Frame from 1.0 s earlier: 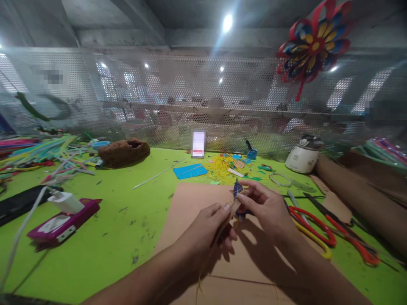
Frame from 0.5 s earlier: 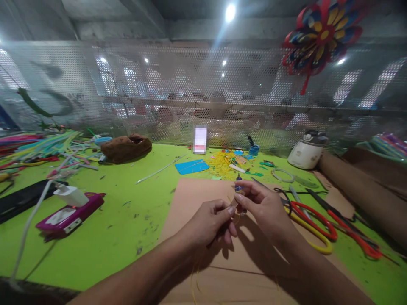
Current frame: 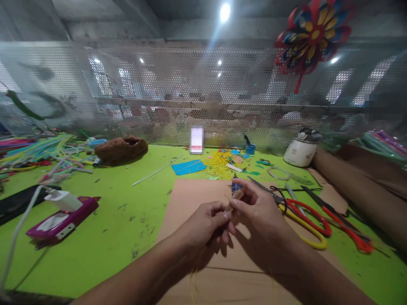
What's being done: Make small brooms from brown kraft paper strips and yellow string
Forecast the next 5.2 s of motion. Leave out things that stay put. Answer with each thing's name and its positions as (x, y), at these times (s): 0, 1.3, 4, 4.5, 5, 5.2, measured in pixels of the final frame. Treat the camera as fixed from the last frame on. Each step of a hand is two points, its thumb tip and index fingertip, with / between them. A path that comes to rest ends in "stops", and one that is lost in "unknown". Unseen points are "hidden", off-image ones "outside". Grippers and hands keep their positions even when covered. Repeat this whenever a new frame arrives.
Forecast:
brown kraft paper strip bundle with yellow string: (231, 205) (232, 203) hidden hidden (217, 191) (220, 190)
right hand: (231, 200)/(231, 182) (230, 201)/(234, 176) (305, 131)/(310, 130) (295, 132)/(300, 133) (291, 142)/(311, 129) (291, 142)/(312, 129)

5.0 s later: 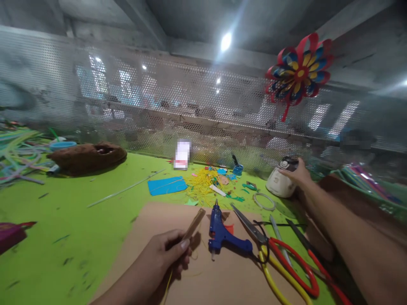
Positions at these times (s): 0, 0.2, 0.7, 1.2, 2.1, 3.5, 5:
brown kraft paper strip bundle with yellow string: (191, 229) (196, 228) (190, 239) (192, 249) (171, 279) stops
white insulated bottle: (282, 182) (287, 182) (284, 178) (301, 228) outside outside outside
dark bottle lid: (289, 164) (295, 164) (290, 158) (347, 187) (273, 303) outside outside
left hand: (197, 241)/(196, 251) (196, 241)/(197, 249) (184, 246)/(185, 250) (190, 266)/(188, 240) outside/(247, 252) outside/(266, 280) outside/(259, 268)
right hand: (279, 169)/(298, 159) (279, 169)/(299, 159) (280, 162)/(301, 150) (316, 196)/(346, 156) (243, 295)/(262, 228) outside outside/(242, 238)

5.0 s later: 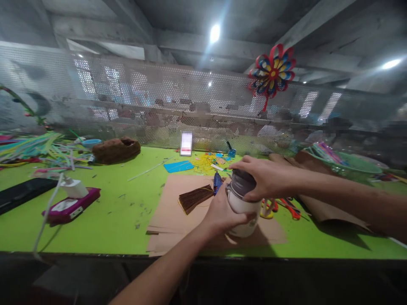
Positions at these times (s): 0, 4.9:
white insulated bottle: (242, 212) (258, 148)
left hand: (253, 217)/(238, 186) (264, 148)/(252, 143)

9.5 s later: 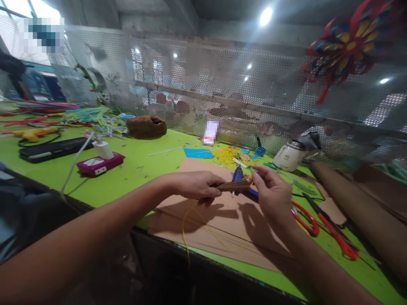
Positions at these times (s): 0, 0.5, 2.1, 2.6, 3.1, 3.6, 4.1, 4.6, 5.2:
brown kraft paper strip bundle with yellow string: (229, 186) (227, 173) (226, 181) (218, 168) (212, 163) (211, 160) (214, 168) (215, 166) (211, 158)
blue hot glue gun: (240, 180) (240, 180) (240, 180) (240, 180) (240, 180) (238, 180) (256, 167) (254, 165) (256, 162)
left hand: (219, 199)/(228, 201) (233, 180)/(237, 183) (228, 178)/(223, 185) (219, 160)/(221, 166) (215, 156)/(216, 162) (209, 153)/(210, 154) (213, 159)/(215, 163) (214, 154)/(216, 161) (211, 148)/(214, 152)
right hand: (253, 174)/(251, 168) (249, 175)/(243, 183) (229, 207)/(226, 176) (232, 242)/(211, 214) (270, 169)/(269, 176) (246, 190)/(239, 180) (256, 185)/(252, 193) (259, 182)/(249, 191) (252, 174)/(247, 178)

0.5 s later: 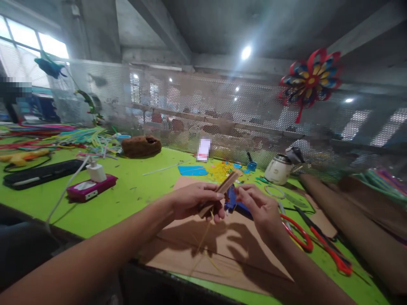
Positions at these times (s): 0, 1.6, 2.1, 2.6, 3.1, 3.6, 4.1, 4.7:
brown kraft paper strip bundle with yellow string: (221, 191) (221, 199) (213, 186) (207, 181) (205, 178) (208, 186) (210, 184) (205, 176)
blue hot glue gun: (233, 200) (233, 200) (233, 200) (233, 200) (231, 198) (244, 186) (243, 184) (243, 182)
left hand: (225, 198)/(229, 201) (221, 196)/(217, 203) (212, 179)/(214, 185) (208, 175)/(209, 180) (203, 172)/(204, 173) (207, 177)/(209, 182) (208, 173)/(210, 179) (204, 167)/(208, 171)
right hand: (240, 193)/(235, 201) (222, 227)/(217, 195) (226, 265)/(205, 236) (260, 185)/(260, 192) (241, 207)/(234, 197) (248, 203)/(246, 210) (250, 199)/(243, 209) (243, 192)/(239, 195)

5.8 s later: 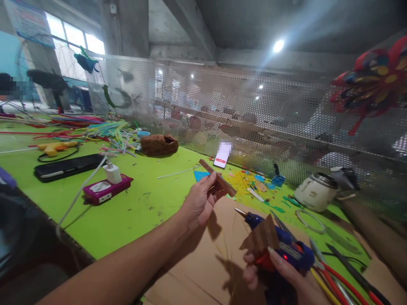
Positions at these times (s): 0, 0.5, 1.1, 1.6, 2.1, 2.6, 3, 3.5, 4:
brown kraft paper strip bundle with yellow string: (218, 178) (213, 178) (234, 197) (231, 195) (237, 210) (239, 214) (238, 216) (240, 220) (239, 223)
blue hot glue gun: (283, 247) (279, 239) (292, 234) (300, 241) (310, 251) (307, 247) (308, 247) (302, 245) (302, 247)
left hand: (217, 173)/(221, 175) (209, 173)/(215, 177) (229, 186)/(242, 198) (230, 186)/(232, 195) (237, 199)/(237, 208) (240, 204)/(240, 215) (241, 205)/(242, 222) (243, 211)/(245, 224) (243, 214)/(245, 229)
right hand: (269, 249)/(251, 262) (268, 236)/(255, 241) (275, 229)/(277, 233) unknown

